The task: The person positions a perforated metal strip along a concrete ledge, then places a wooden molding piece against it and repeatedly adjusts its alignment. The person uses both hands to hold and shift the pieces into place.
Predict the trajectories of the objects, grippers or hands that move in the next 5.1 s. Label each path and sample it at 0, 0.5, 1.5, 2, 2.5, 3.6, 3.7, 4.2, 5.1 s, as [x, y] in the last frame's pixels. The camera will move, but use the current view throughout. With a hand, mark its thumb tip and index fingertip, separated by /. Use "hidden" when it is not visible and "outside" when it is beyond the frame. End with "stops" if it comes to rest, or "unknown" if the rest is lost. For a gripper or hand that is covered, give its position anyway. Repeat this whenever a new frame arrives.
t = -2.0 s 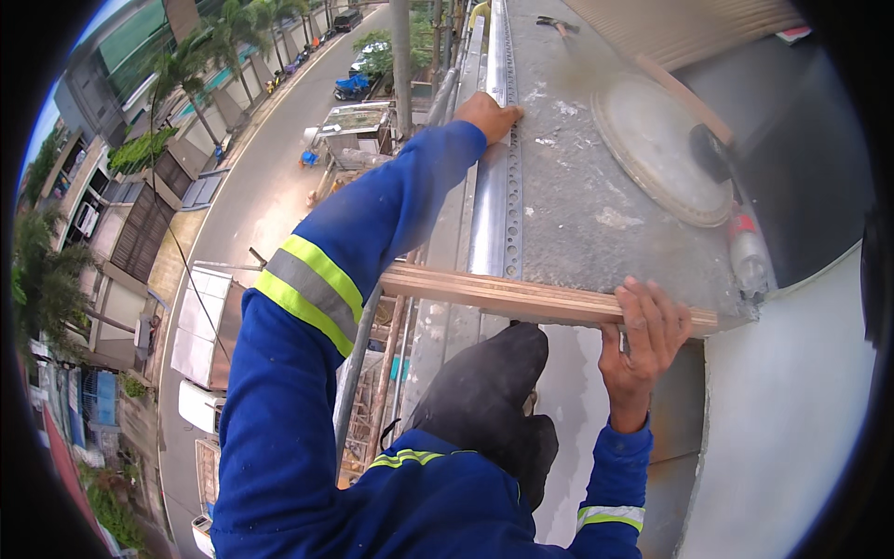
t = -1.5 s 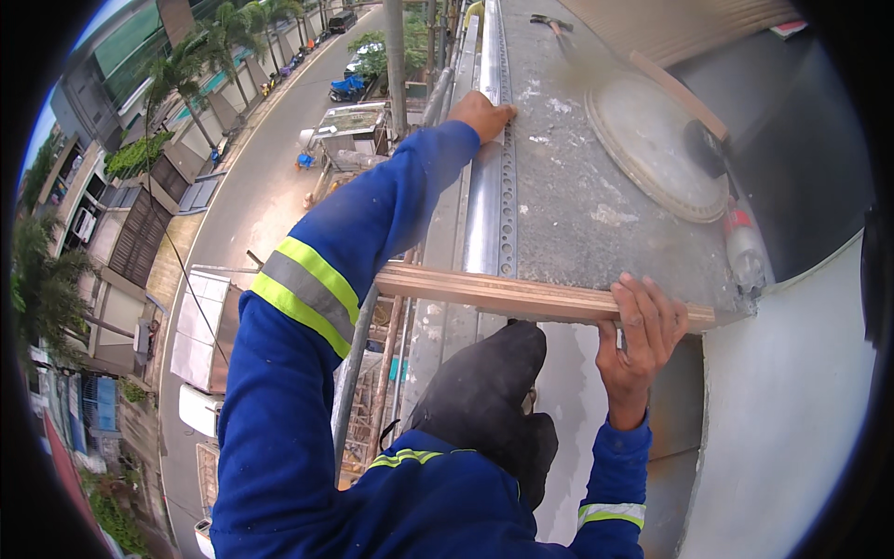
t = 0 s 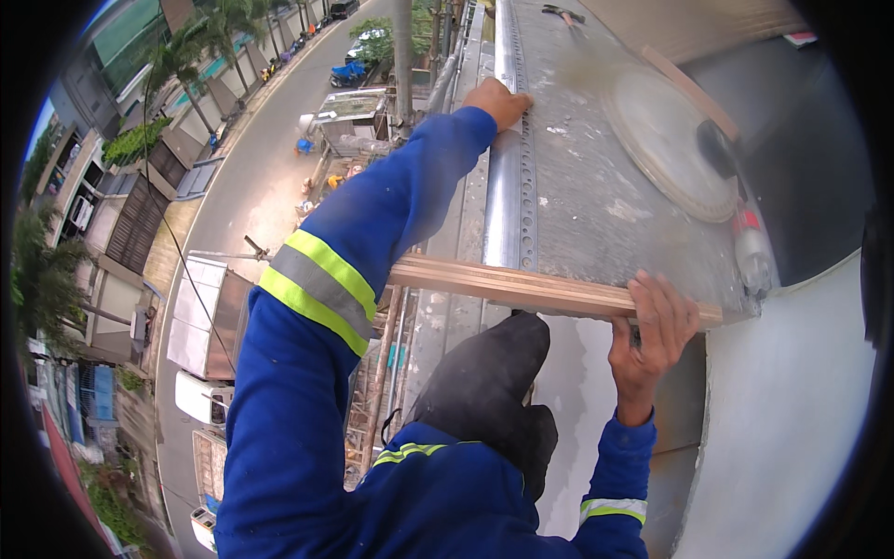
left hand: [532, 100]/[499, 100] [536, 102]/[509, 105] [532, 99]/[506, 103] [528, 112]/[524, 105] [533, 109]/[516, 105] [517, 112]/[524, 109] [514, 107]/[523, 106] [523, 102]/[529, 104] [533, 104]/[508, 103]

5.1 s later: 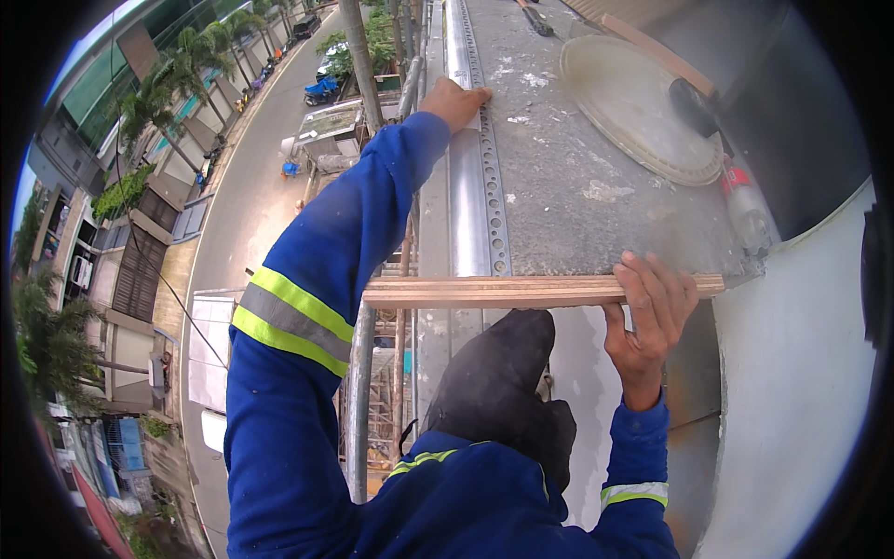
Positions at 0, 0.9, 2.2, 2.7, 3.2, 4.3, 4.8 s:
perforated metal strip: [472, 154] [476, 153] [464, 153] [465, 154] [465, 152] [445, 139] [436, 138]
plywood molding piece: [541, 292] [542, 291] [546, 291] [546, 292] hidden [559, 284] [566, 287]
left hand: [494, 95]/[471, 99] [493, 96]/[466, 103] [489, 92]/[456, 99] [488, 91]/[455, 99] [491, 92]/[457, 100] [474, 88]/[445, 97] [473, 84]/[449, 101]

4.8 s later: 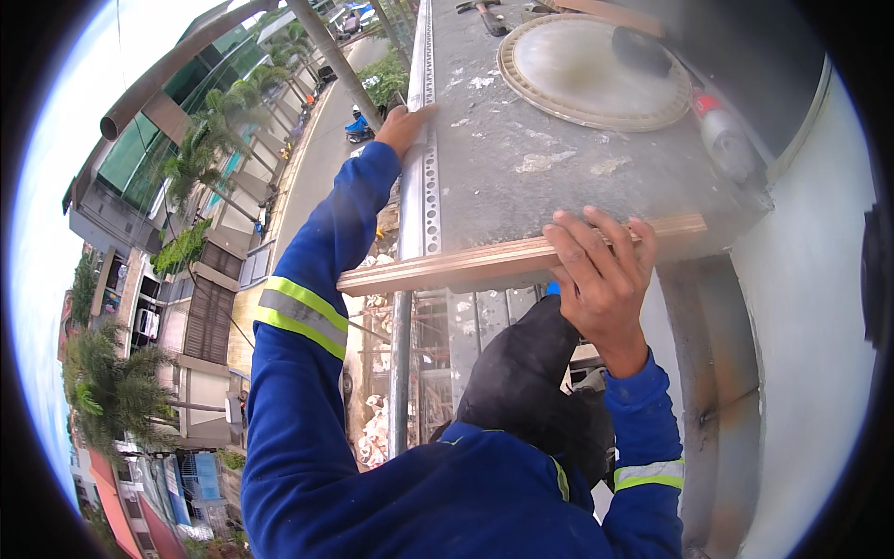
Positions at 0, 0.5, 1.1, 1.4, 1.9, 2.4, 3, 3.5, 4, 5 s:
perforated metal strip: [420, 157] [428, 162] [438, 158] [448, 156] [460, 155] [457, 158] [455, 158] [452, 158] [451, 158] [442, 163]
left hand: [435, 102]/[426, 122] [437, 104]/[425, 123] [446, 105]/[431, 118] [449, 105]/[431, 112] [450, 103]/[424, 103] [449, 103]/[432, 108] [449, 103]/[431, 109] [448, 104]/[430, 109] [446, 104]/[429, 107] [445, 104]/[415, 102]
right hand: [561, 253]/[551, 232] [567, 259]/[553, 234] [568, 258]/[558, 235] [572, 258]/[562, 235] [569, 258]/[568, 232] [571, 257]/[571, 228] [570, 258]/[564, 232] stops

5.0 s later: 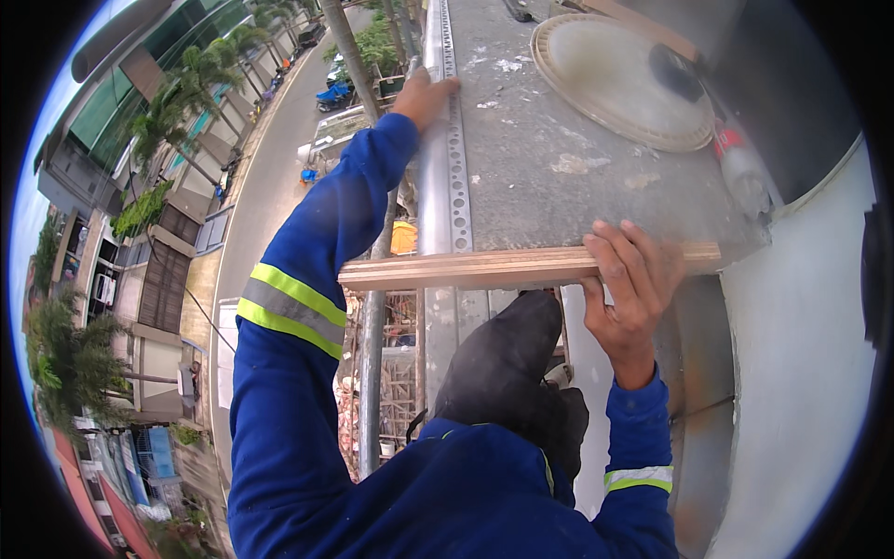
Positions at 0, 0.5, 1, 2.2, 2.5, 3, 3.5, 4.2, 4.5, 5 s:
perforated metal strip: [443, 143] [446, 141] [446, 139] [459, 135] stops

